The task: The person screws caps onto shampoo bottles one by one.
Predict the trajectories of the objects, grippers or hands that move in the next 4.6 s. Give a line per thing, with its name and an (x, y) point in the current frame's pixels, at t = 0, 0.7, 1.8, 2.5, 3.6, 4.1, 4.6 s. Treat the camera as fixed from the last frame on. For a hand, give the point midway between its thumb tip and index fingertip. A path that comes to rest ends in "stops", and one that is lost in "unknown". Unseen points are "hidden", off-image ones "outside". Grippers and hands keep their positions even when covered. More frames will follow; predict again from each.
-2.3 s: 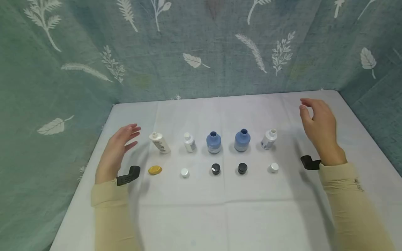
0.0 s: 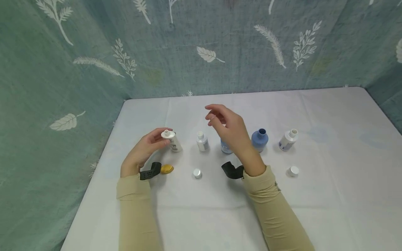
yellow oval bottle cap: (166, 169) (166, 169) (162, 169) hidden (170, 151) (172, 129) (166, 129)
right hand: (201, 113) (168, 141) (157, 177) (161, 180) (162, 153) (163, 130) (157, 130)

